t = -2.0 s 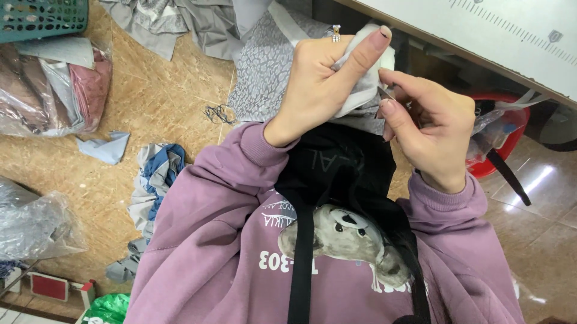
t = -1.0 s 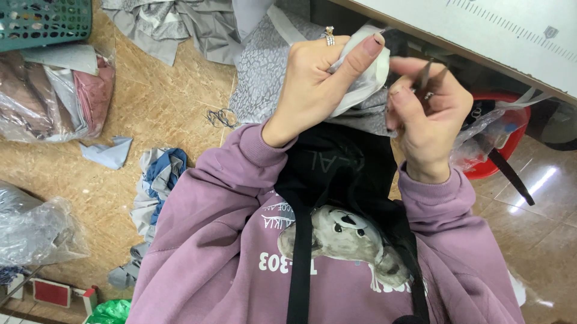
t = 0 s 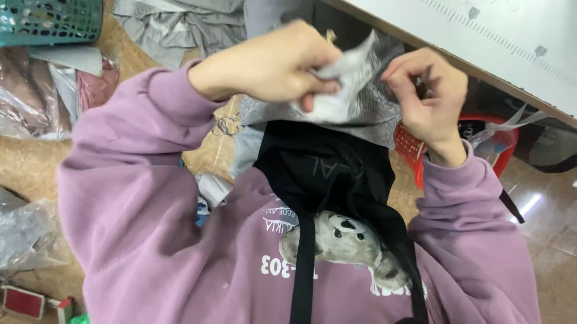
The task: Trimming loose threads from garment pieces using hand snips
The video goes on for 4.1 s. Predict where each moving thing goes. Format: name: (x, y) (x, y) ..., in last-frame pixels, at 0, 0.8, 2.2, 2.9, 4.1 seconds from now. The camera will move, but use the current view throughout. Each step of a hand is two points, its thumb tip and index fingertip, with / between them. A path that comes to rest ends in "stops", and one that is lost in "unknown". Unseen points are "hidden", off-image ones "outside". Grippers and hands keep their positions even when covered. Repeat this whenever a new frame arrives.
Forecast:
gray and white patterned fabric piece: (343, 81) (330, 63) (341, 74) (341, 79) (340, 88)
metal thread snips: (422, 87) hidden (391, 75) (386, 60) (418, 96)
left hand: (344, 90)/(317, 84) (333, 81)/(330, 93) (337, 80)/(331, 78) (334, 58)/(324, 72) (348, 66)/(361, 48)
right hand: (391, 70)/(392, 79) (360, 76)/(357, 69) (350, 63)/(355, 68) (359, 50)/(365, 57) (379, 67)/(394, 52)

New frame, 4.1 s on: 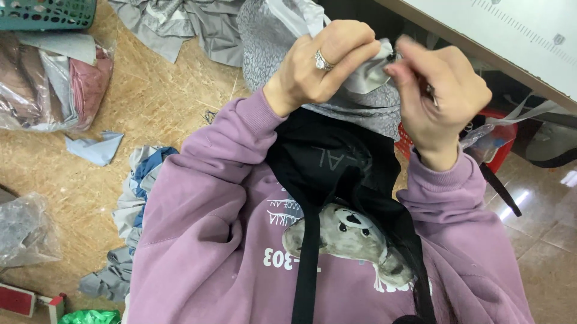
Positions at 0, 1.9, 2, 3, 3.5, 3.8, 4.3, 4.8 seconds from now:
metal thread snips: (430, 90) hidden hidden (384, 84) (382, 84) (392, 81) (380, 83) (410, 81)
left hand: (360, 58)/(374, 40) (360, 51)/(341, 78) (367, 45)/(339, 80) (368, 45)/(371, 65) (367, 45)/(354, 74) (366, 45)/(350, 74) (366, 44)/(381, 61) (364, 48)/(348, 80)
right hand: (392, 60)/(408, 45) outside/(548, 12) outside/(527, 21) (379, 88)/(374, 52) (377, 88)/(375, 52) (385, 80)/(385, 45) (373, 85)/(372, 50) (364, 80)/(376, 55)

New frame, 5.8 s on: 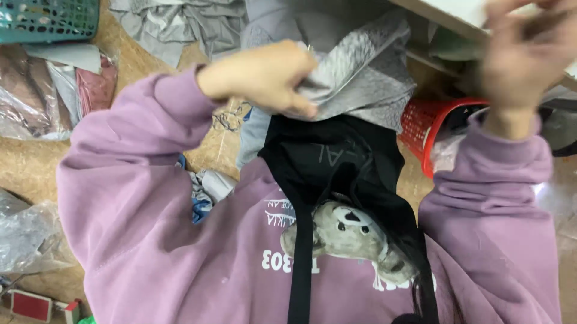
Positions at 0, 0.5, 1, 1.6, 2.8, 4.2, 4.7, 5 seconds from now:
gray and white patterned fabric piece: (347, 72) (350, 75) (331, 54) (333, 54) (336, 70) (333, 66) (337, 77) (332, 72)
metal thread snips: (466, 52) (557, 11) (373, 84) (415, 86) hidden (375, 75) (411, 89) (390, 79)
left hand: (313, 113)/(296, 93) (338, 47)/(344, 53) (344, 70)/(348, 78) (343, 69)/(343, 83) (290, 41)/(296, 45) (357, 40)/(373, 54) (357, 43)/(336, 76) (359, 57)/(348, 75)
right hand: (512, 10)/(492, 28) outside/(522, 9) (367, 88)/(370, 50) (374, 76)/(390, 41) outside/(528, 24) (370, 80)/(369, 45) (368, 66)/(378, 55) (375, 56)/(379, 64)

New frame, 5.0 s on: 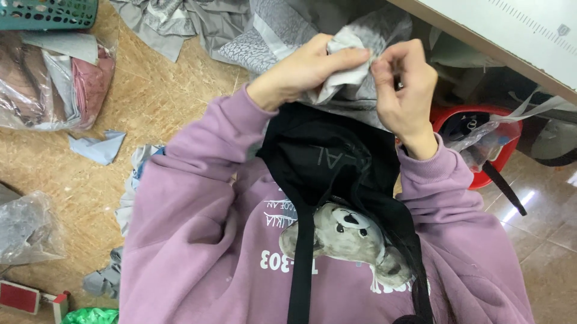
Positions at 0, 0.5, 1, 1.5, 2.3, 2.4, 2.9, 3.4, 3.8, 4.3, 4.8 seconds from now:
gray and white patterned fabric piece: (338, 72) (346, 69) (346, 71) (349, 51) (346, 55) (346, 56) (339, 74) (340, 68) (348, 72) (344, 67) (329, 63)
metal thread snips: (397, 81) (419, 82) (406, 83) (391, 83) (389, 81) (410, 85) (399, 68) (399, 71) (399, 73) (398, 76) (374, 70)
left hand: (367, 57)/(354, 75) (333, 77)/(329, 84) (314, 12)/(316, 33) (361, 64)/(362, 70) (345, 74)/(349, 84) (347, 75)/(348, 86) (346, 47)/(358, 40) (325, 47)/(360, 36) (338, 44)/(368, 32) (324, 35)/(355, 31) (330, 43)/(344, 35)
right hand: (382, 57)/(386, 66) (405, 67)/(394, 71) outside/(557, 26) (383, 87)/(388, 39) (372, 79)/(380, 34) (365, 75)/(372, 52) (377, 53)/(379, 63) (366, 58)/(366, 62) (394, 49)/(396, 25) (385, 42)/(382, 41) (349, 57)/(349, 60)

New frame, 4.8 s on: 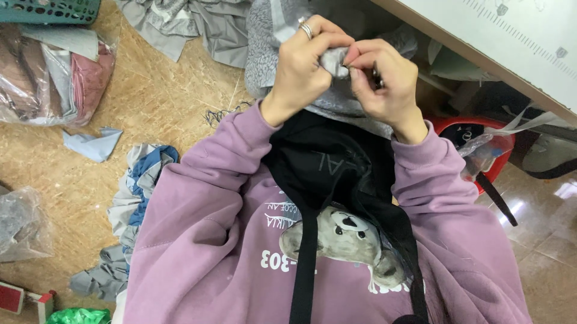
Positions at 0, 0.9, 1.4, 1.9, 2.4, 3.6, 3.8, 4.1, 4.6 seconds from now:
gray and white patterned fabric piece: (334, 70) (342, 75) (343, 70) (344, 72) (348, 81) (365, 79) (353, 66) stops
metal thread snips: (378, 79) (382, 83) (384, 85) (383, 84) (422, 84) (491, 59) (384, 93) (377, 95) (401, 99)
left hand: (335, 51)/(350, 44) (341, 46)/(337, 64) (366, 59)/(380, 63) (366, 62)/(377, 68) (364, 63)/(342, 83) (355, 60)/(364, 63) (364, 89)/(364, 88) (360, 94)/(358, 91) (352, 86)/(353, 96)
right hand: (354, 65)/(354, 68) outside/(545, 30) (377, 90)/(377, 50) (378, 88)/(375, 51) (388, 59)/(394, 64) (476, 43)/(483, 21) (380, 95)/(382, 54) (371, 101)/(374, 55) (366, 92)/(377, 61)

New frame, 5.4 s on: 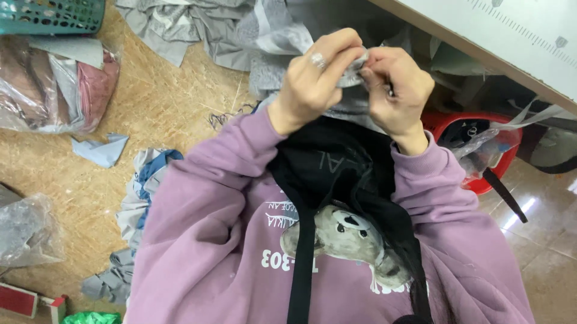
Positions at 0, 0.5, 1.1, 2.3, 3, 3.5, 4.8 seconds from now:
gray and white patterned fabric piece: (344, 79) (346, 73) (335, 69) (343, 80) (348, 74) (347, 77) (347, 64)
metal thread snips: (389, 88) (553, 19) (382, 88) (414, 96) (465, 81) (573, 28) (399, 94)
left hand: (330, 56)/(355, 48) (333, 78)/(300, 84) (366, 54)/(362, 78) (366, 59)/(335, 87) (336, 83)/(313, 83) (329, 35)/(332, 53) (352, 65)/(355, 70)
right hand: (364, 67)/(366, 74) (519, 1)/outside (376, 94)/(377, 54) (382, 70)/(387, 72) (446, 56)/(437, 66) (545, 7)/(566, 12) (375, 72)/(381, 73)

